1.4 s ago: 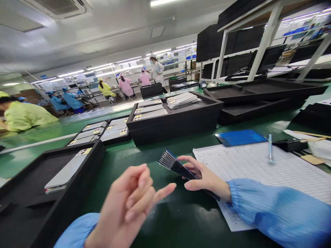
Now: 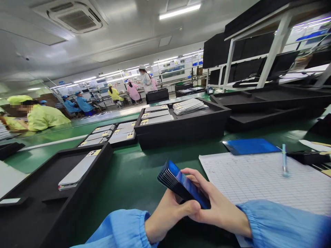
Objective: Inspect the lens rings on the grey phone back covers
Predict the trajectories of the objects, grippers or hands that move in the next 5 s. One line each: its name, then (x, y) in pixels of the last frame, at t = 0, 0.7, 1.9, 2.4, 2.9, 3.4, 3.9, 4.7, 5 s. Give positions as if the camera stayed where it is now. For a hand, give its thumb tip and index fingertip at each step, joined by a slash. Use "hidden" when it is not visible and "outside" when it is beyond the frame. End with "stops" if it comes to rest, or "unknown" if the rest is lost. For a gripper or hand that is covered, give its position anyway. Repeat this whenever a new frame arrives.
stack of grey phone back covers: (184, 186) (176, 185) (172, 181) (175, 181) (195, 192) (184, 203) (181, 216) (193, 228) (195, 233)
left hand: (198, 200)/(195, 180) (192, 195)/(187, 177) (193, 196)/(182, 171) (185, 186)/(183, 176) (182, 185)/(188, 175) (179, 181)/(182, 176) (175, 196)/(192, 200) (194, 220)/(204, 209) (200, 229)/(209, 212)
right hand: (190, 214)/(182, 173) (188, 221)/(180, 172) (186, 219)/(179, 173) (186, 216)/(181, 175) (215, 205)/(179, 194) (187, 205)/(179, 209) (185, 207)/(209, 243) (189, 197)/(204, 198) (188, 201)/(197, 186)

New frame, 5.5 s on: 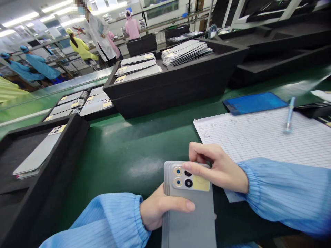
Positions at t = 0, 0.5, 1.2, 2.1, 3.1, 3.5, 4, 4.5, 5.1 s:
stack of grey phone back covers: (189, 209) (189, 208) (188, 208) (188, 207) (175, 199) (179, 196) (179, 196) (188, 207) (189, 206)
second bunch of grey phone back covers: hidden hidden hidden hidden (192, 197) (217, 164) (215, 180) (226, 214) (231, 214)
left hand: (195, 209)/(208, 196) (194, 209)/(205, 194) (192, 203)/(202, 187) (190, 196)/(199, 182) (173, 180)/(181, 163) (173, 182)/(189, 173) (175, 183)/(190, 174) (191, 190)/(201, 176) (190, 192)/(201, 177)
right hand: (184, 165)/(202, 169) (185, 161)/(199, 168) (187, 159)/(189, 162) (186, 155)/(186, 159) (181, 170)/(193, 166) (200, 131)/(200, 114) (191, 146)/(185, 149) (177, 180)/(174, 154) (181, 161)/(173, 165)

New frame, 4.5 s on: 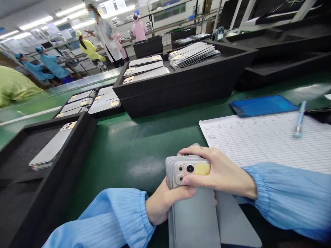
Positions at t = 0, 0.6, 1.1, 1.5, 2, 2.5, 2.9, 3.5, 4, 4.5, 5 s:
stack of grey phone back covers: (192, 205) (194, 204) (192, 200) (191, 200) (179, 198) (185, 196) (185, 197) (187, 199) (189, 199) (188, 198) (177, 198)
second bunch of grey phone back covers: (232, 214) (237, 214) (233, 209) (232, 209) (221, 195) (229, 161) (225, 188) (229, 201) (230, 201) (231, 202) (226, 186)
left hand: (196, 189)/(206, 176) (195, 191)/(206, 177) (188, 181)/(193, 165) (185, 178)/(195, 168) (178, 172)/(185, 163) (180, 182)/(196, 173) (180, 181)/(197, 173) (184, 178)/(199, 174) (187, 180)/(198, 171) (170, 165)/(191, 165) (177, 176)/(187, 163)
right hand: (183, 178)/(179, 153) (187, 159)/(178, 163) (185, 170)/(178, 152) (186, 169)/(178, 149) (188, 159)/(183, 150) (215, 124)/(208, 112) (196, 147)/(186, 154) (191, 166)/(191, 164) (190, 168)/(188, 164) (190, 167)/(188, 162) (195, 153)/(196, 152)

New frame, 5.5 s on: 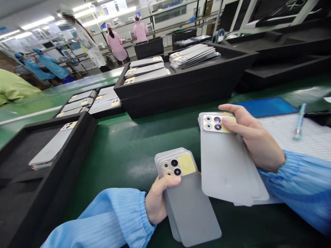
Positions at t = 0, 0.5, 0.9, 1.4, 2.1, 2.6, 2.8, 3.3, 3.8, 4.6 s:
stack of grey phone back covers: (188, 198) (189, 199) (195, 206) (198, 207) (198, 207) (193, 203) (182, 201) (189, 198) (193, 201) (196, 206)
second bunch of grey phone back covers: (230, 160) (225, 181) (231, 209) (237, 212) (237, 212) (234, 210) (220, 192) (223, 166) (230, 194) (238, 208)
left hand: (179, 178)/(190, 169) (181, 179)/(197, 174) (199, 190)/(199, 167) (198, 191)/(202, 174) (198, 192)/(202, 176) (186, 179)/(190, 164) (175, 174)/(187, 164) (181, 177)/(200, 175) (186, 180)/(187, 157) (195, 190)/(198, 171)
right hand: (222, 117)/(220, 108) (200, 147)/(193, 150) (186, 178)/(198, 160) (192, 160)/(198, 163) (195, 157)/(201, 166) (187, 172)/(194, 163) (192, 157)/(201, 157) (207, 137)/(199, 125) (192, 171)/(195, 163) (192, 159)/(194, 170)

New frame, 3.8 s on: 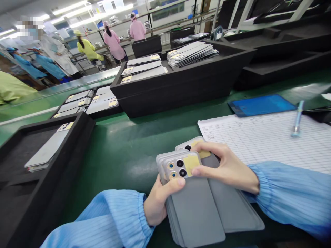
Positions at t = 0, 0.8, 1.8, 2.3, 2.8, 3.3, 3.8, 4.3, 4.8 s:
stack of grey phone back covers: (191, 200) (195, 206) (187, 202) (188, 199) (191, 200) (195, 203) (193, 203) (193, 207) (193, 207)
second bunch of grey phone back covers: (228, 193) (236, 207) (234, 208) (223, 155) (221, 180) (231, 197) (232, 198) (238, 208) (239, 208)
left hand: (184, 179)/(185, 156) (193, 189)/(196, 170) (182, 175)/(187, 162) (180, 177)/(195, 170) (182, 179)/(189, 166) (187, 181)/(184, 154) (178, 178)/(182, 157) (191, 186)/(195, 165) (188, 184)/(194, 167)
right hand: (190, 170)/(193, 162) (190, 158)/(192, 169) (184, 170)/(185, 167) (214, 126)/(206, 117) (196, 148)/(190, 155) (189, 173)/(188, 169) (189, 170)/(186, 167) (186, 173)/(189, 175) (191, 158)/(198, 177)

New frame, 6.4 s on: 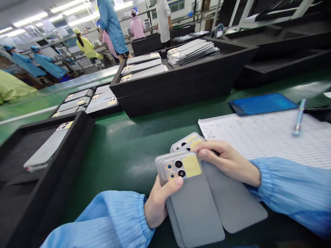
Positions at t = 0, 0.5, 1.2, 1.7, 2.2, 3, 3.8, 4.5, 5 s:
stack of grey phone back covers: (190, 201) (190, 202) (184, 202) (183, 199) (183, 200) (186, 203) (187, 201) (182, 204) (191, 204)
second bunch of grey phone back covers: (225, 187) (231, 198) (232, 198) (221, 162) (224, 159) (221, 178) (226, 198) (222, 155) (218, 184)
left hand: (182, 176)/(188, 161) (184, 177)/(184, 154) (176, 172)/(177, 155) (174, 175)/(185, 163) (175, 176)/(192, 169) (185, 176)/(191, 170) (182, 170)/(187, 158) (172, 178)/(190, 177) (183, 178)/(191, 171)
right hand: (196, 152)/(190, 159) (191, 174)/(186, 165) (190, 171)/(186, 164) (212, 133)/(205, 127) (215, 122)/(207, 111) (199, 141)/(191, 145) (188, 173)/(183, 163) (218, 121)/(211, 110) (196, 150)/(189, 157)

